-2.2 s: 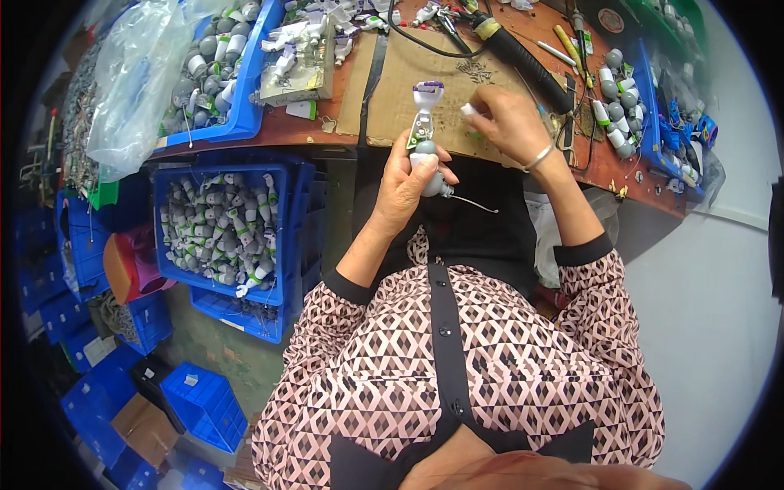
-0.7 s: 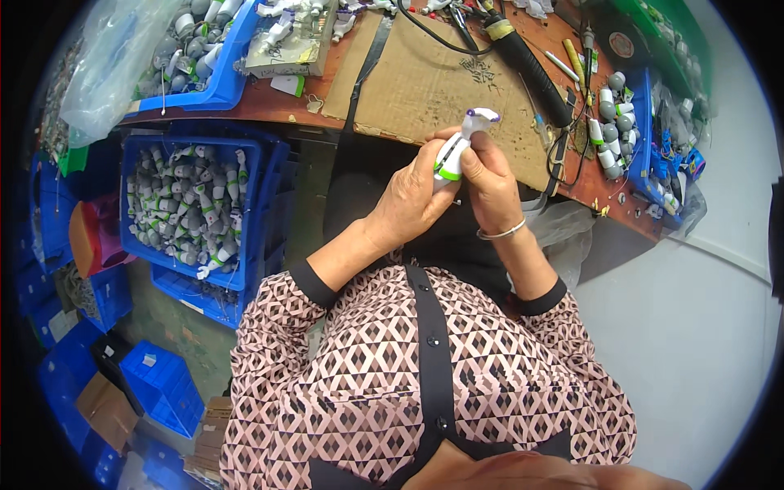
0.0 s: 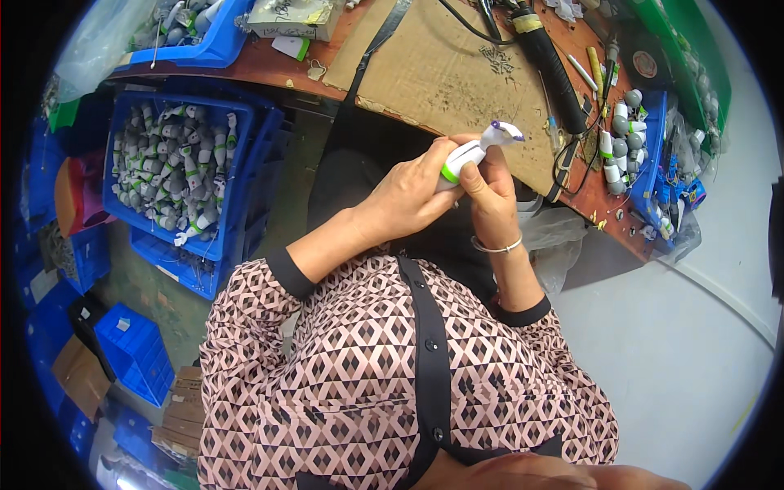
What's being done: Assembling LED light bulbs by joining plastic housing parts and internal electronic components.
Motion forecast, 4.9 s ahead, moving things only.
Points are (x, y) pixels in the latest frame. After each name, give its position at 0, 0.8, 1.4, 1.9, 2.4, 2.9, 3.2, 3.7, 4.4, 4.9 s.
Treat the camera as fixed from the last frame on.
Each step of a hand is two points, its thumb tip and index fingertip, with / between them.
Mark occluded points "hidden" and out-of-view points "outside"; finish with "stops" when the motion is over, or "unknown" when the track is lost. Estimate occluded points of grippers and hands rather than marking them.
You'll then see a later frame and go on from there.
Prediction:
white and gray toy robot arm with purple fingers: (453, 171) (408, 201) (403, 223) (419, 128) (434, 99) (415, 82) (403, 84) (480, 140) (450, 131) (443, 150)
white plastic half shell with green stripe: (466, 162) (414, 203) (408, 224) (431, 115) (441, 92) (488, 117) (543, 255) hidden hidden hidden
left hand: (458, 186)/(459, 148) (412, 210)/(408, 193) (413, 227)/(399, 218) (441, 159)/(434, 105) (438, 125)/(432, 69) (416, 98)/(411, 91) (407, 85)/(410, 87) (485, 152)/(487, 131) (455, 147)/(458, 105) (453, 165)/(460, 118)
right hand: (474, 164)/(458, 140) (440, 189)/(441, 193) (429, 209)/(434, 211) (466, 105)/(485, 75) (431, 109)/(439, 74) (486, 138)/(498, 111) (542, 255)/(549, 247) (500, 191)/(490, 179) (453, 172)/(447, 157) (460, 141)/(455, 147)

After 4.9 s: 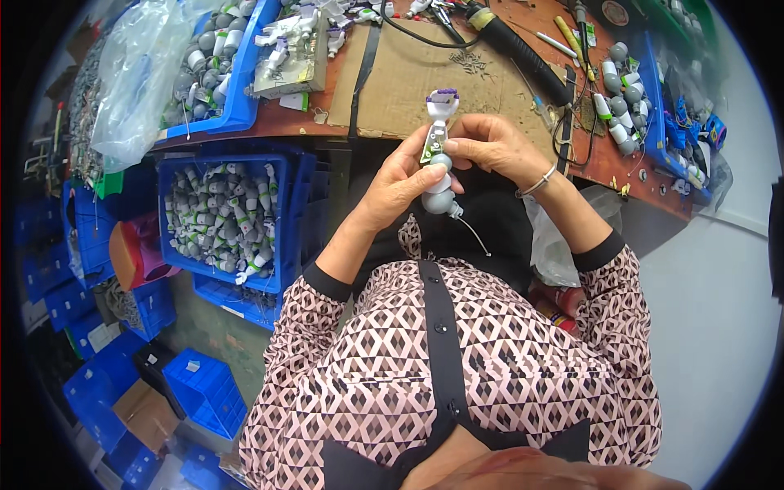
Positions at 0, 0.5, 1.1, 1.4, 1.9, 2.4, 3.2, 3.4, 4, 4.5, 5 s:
white and gray toy robot arm with purple fingers: (437, 157) (436, 159) (384, 106) (395, 106) (397, 118) (388, 114) (384, 114) (393, 125) (420, 136) (426, 140) (442, 148)
white plastic half shell with green stripe: hidden hidden hidden hidden hidden hidden (454, 113) (452, 108) (434, 126) (433, 131) (447, 140)
left hand: (445, 166)/(448, 125) (441, 170)/(447, 128) (388, 109)/(387, 76) (399, 113)/(399, 77) (397, 123)/(401, 91) (390, 122)/(393, 89) (385, 118)/(386, 85) (397, 132)/(395, 96) (433, 148)/(416, 106) (442, 156)/(416, 107) (455, 168)/(427, 93)
right hand: (448, 145)/(449, 151) (441, 143)/(446, 153) (376, 29)/(396, 27) outside outside outside (455, 116)/(462, 106) (451, 115)/(460, 105) (431, 124)/(433, 120) (428, 130)/(431, 120) (455, 130)/(436, 118)

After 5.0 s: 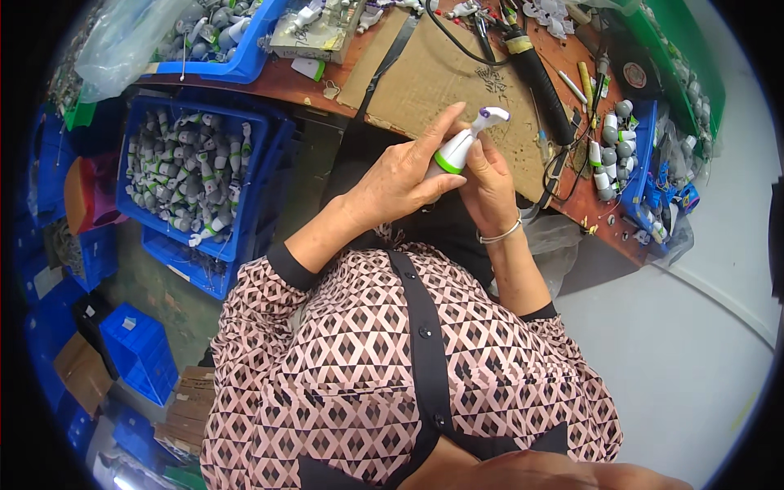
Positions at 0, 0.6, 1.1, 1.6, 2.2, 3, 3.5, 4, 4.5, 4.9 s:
white and gray toy robot arm with purple fingers: (452, 157) (414, 174) (414, 183) (413, 191) (429, 121) (406, 108) (406, 107) (409, 136) (414, 98) (433, 119)
white plastic half shell with green stripe: (459, 151) (419, 172) (418, 185) (415, 193) (434, 115) hidden hidden hidden hidden hidden
white plastic half shell with green stripe: hidden hidden hidden hidden hidden hidden hidden hidden (507, 94) (515, 125)
left hand: (458, 178)/(457, 101) (419, 194)/(435, 146) (420, 187)/(406, 183) (418, 195)/(406, 188) (435, 146)/(422, 98) (415, 116)/(417, 105) (411, 109)/(420, 111) (413, 120)/(421, 117) (408, 100)/(423, 107) (444, 132)/(445, 108)
right hand: (470, 144)/(452, 125) (452, 167)/(455, 140) (440, 170)/(440, 171) (434, 178)/(437, 177) (432, 131)/(444, 93) (455, 56)/(441, 41) outside outside (505, 107)/(508, 85) (445, 163)/(459, 146)

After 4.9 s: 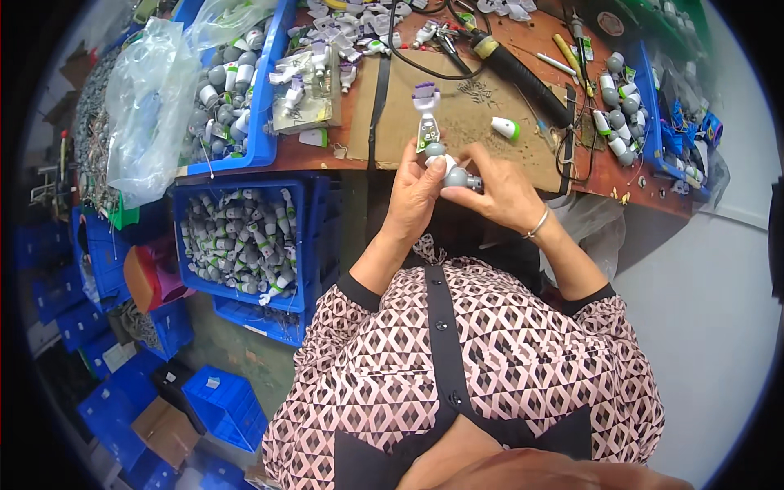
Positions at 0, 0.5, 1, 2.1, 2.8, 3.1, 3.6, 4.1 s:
white and gray toy robot arm with purple fingers: (432, 147) (446, 160) (457, 173) (446, 166) (446, 169) (453, 170) (457, 170) (465, 170)
white plastic half shell with green stripe: (505, 127) (505, 127) (505, 127) (494, 121) (486, 138) (467, 161) (470, 159) (474, 161)
left hand: (442, 157)/(440, 134) (459, 179)/(451, 139) (463, 184)/(456, 140) (454, 176)/(443, 137) (455, 179)/(444, 138) (461, 183)/(446, 139) (469, 183)/(449, 139) (478, 183)/(457, 139)
right hand: (455, 183)/(465, 162) (470, 203)/(471, 178) (479, 164)/(480, 153) (497, 134)/(494, 119) (487, 143)/(490, 133) (466, 161)/(462, 153) (468, 159)/(468, 153) (474, 157)/(474, 153)

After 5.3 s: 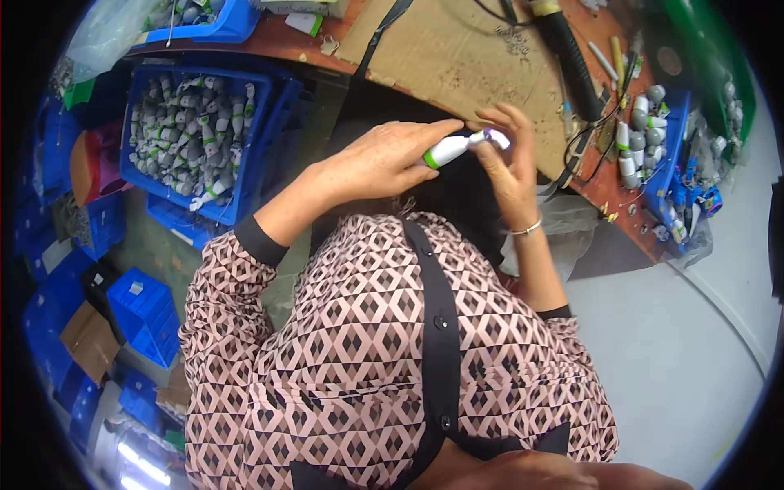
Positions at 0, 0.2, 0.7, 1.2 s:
white and gray toy robot arm with purple fingers: (441, 153) (424, 167) (421, 188) (416, 190)
white plastic half shell with green stripe: (450, 152) (430, 168) (424, 189) (419, 191)
left hand: (444, 172)/(465, 116) (427, 186)/(436, 154) (425, 189)/(414, 181) (419, 195)/(409, 186)
right hand: (478, 140)/(472, 121) (455, 167)/(457, 162) (446, 177)/(441, 180) (442, 186)/(437, 181)

